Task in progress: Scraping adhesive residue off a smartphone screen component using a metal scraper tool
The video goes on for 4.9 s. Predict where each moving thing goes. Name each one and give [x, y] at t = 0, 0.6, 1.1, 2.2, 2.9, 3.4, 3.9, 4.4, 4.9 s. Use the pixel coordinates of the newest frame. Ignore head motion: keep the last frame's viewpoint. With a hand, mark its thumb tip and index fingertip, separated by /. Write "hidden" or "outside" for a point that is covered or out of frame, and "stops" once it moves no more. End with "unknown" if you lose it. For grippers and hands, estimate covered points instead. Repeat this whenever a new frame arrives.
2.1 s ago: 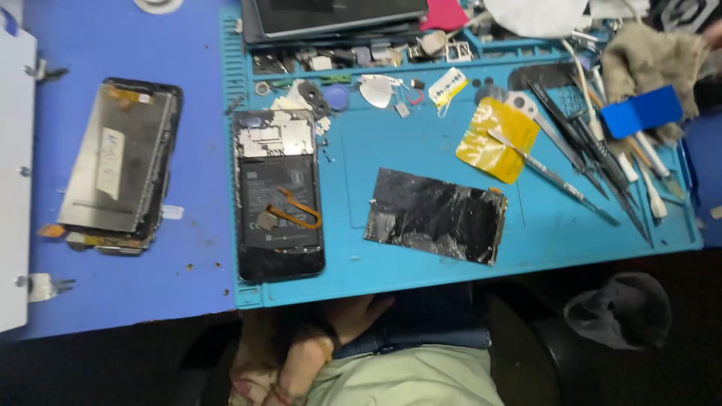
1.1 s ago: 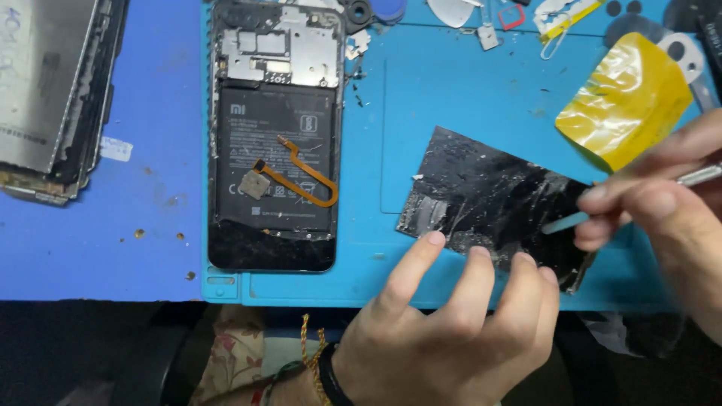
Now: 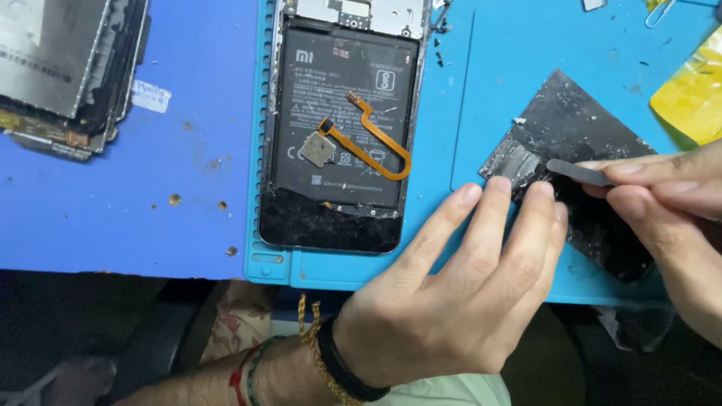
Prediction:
metal scraper tool: [660, 196] [649, 200] [643, 193] [643, 199] [635, 192] [643, 185] [635, 189] [638, 183] [640, 178]
left hand: [550, 279]/[568, 210] [561, 233]/[565, 211] [566, 265]/[581, 200] [574, 263]/[589, 210] [579, 259]/[581, 219] [577, 260]/[583, 215] [581, 262]/[588, 217] [581, 260]/[588, 219] [576, 258]/[583, 221]
right hand: [626, 181]/[606, 175] [607, 180]/[594, 183] [598, 165]/[596, 168] [593, 171]/[565, 172] [600, 166]/[591, 167] [607, 164]/[598, 163] [593, 158]/[576, 171] [594, 157]/[581, 165] [592, 158]/[573, 163]

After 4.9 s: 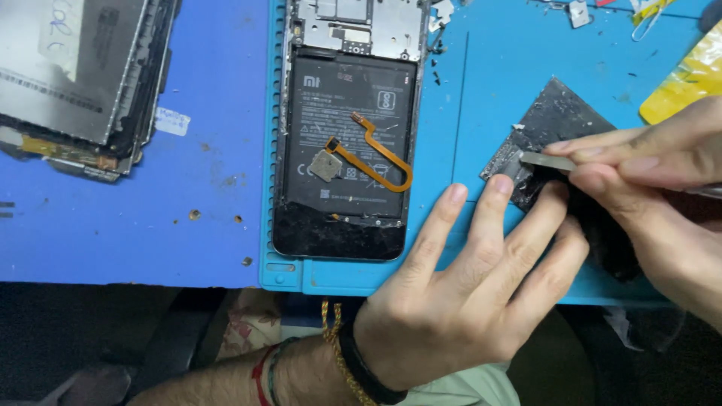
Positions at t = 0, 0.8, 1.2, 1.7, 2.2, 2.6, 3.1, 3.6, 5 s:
metal scraper tool: [641, 179] [638, 188] [647, 187] [646, 196] [654, 194] [649, 194] [657, 197] [651, 194] [633, 177]
right hand: [587, 165]/[570, 169] [585, 168]/[577, 171] [593, 162]/[583, 174] [584, 157]/[578, 174] [586, 161]/[568, 178] [580, 166]/[581, 173] [574, 161]/[561, 167] [577, 162]/[574, 176] [571, 146]/[560, 166]

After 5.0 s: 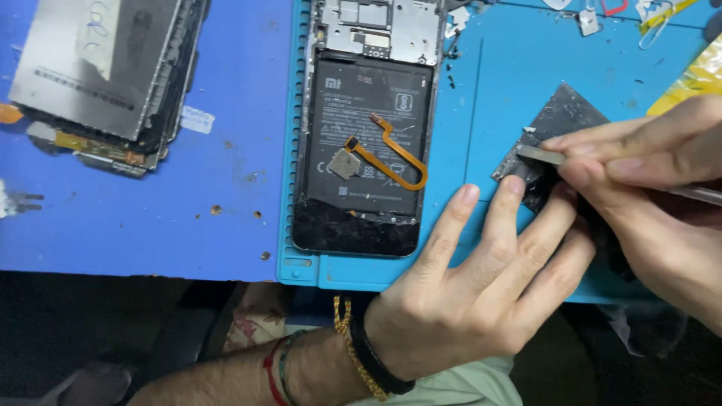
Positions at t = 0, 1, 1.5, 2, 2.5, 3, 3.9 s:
metal scraper tool: [639, 179] [638, 181] [638, 181] [639, 182] [644, 184] [637, 187] [656, 195]

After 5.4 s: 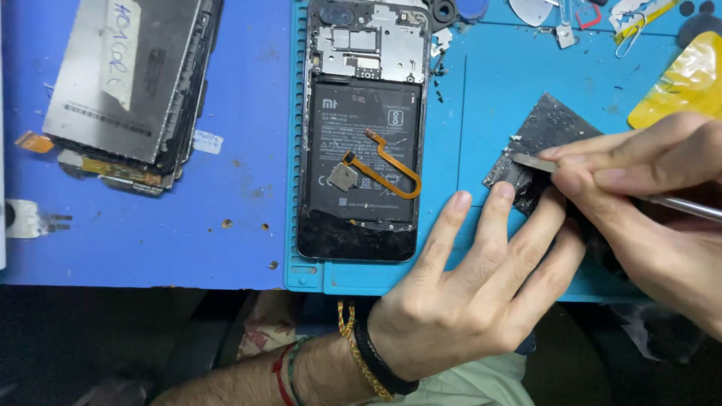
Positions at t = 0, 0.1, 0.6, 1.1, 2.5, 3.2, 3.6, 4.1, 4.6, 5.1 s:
metal scraper tool: [636, 193] [630, 186] [630, 186] [645, 178] [630, 197] [645, 211] [636, 205] stops
left hand: [556, 260]/[568, 227] [561, 263]/[575, 225] [564, 261]/[575, 223] [566, 263]/[572, 229] [561, 262]/[564, 226] [555, 268]/[560, 223] [562, 271]/[563, 230] [560, 275]/[566, 228] [551, 270]/[563, 224] [555, 262]/[566, 225]
right hand: [564, 154]/[554, 172] [552, 157]/[599, 181] [557, 157]/[603, 174] [564, 167]/[624, 175] [565, 167]/[562, 175] [575, 172]/[579, 189] [569, 178]/[559, 179] [564, 180]/[558, 184] [569, 175]/[562, 183] [570, 174]/[565, 180]

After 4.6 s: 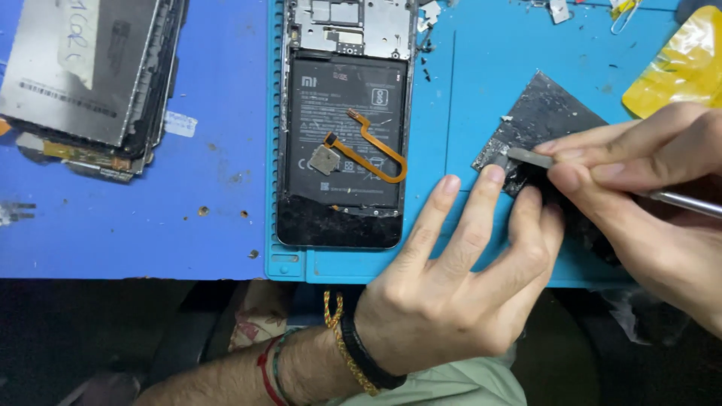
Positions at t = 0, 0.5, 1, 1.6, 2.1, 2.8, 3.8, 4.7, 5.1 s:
metal scraper tool: [632, 187] [631, 191] [632, 190] [641, 192] [640, 195] [646, 198] [646, 199] [632, 184] [629, 185]
left hand: [540, 256]/[553, 208] [545, 248]/[557, 210] [547, 248]/[559, 210] [533, 238]/[548, 206] [534, 238]/[549, 203] [544, 247]/[560, 206] [539, 241]/[556, 204] [544, 248]/[556, 207] [536, 238]/[548, 206]
right hand: [561, 159]/[554, 168] [562, 158]/[557, 165] [560, 156]/[562, 167] [566, 152]/[571, 175] [564, 152]/[563, 171] [569, 154]/[572, 169] [567, 160]/[554, 163] [556, 156]/[547, 155] [561, 145]/[572, 172]

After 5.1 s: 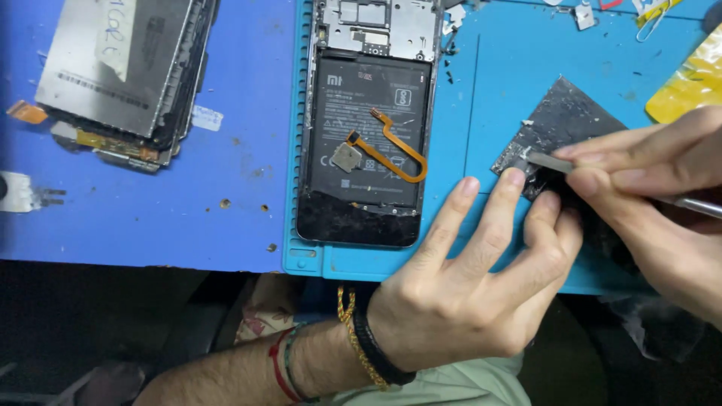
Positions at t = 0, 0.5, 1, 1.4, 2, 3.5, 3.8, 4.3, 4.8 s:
metal scraper tool: [645, 192] [643, 188] [643, 188] [641, 196] [642, 186] [645, 185] [636, 177] [643, 185] [641, 188]
left hand: [550, 241]/[563, 209] [545, 248]/[558, 205] [541, 249]/[559, 207] [545, 259]/[565, 208] [541, 253]/[556, 208] [545, 251]/[558, 205] [542, 252]/[555, 209] stops
right hand: [577, 150]/[587, 177] [570, 146]/[573, 178] [568, 149]/[573, 179] [564, 153]/[572, 178] [571, 149]/[563, 168] [566, 142]/[581, 163] [564, 141]/[563, 159] [571, 141]/[584, 174] [565, 142]/[570, 167]

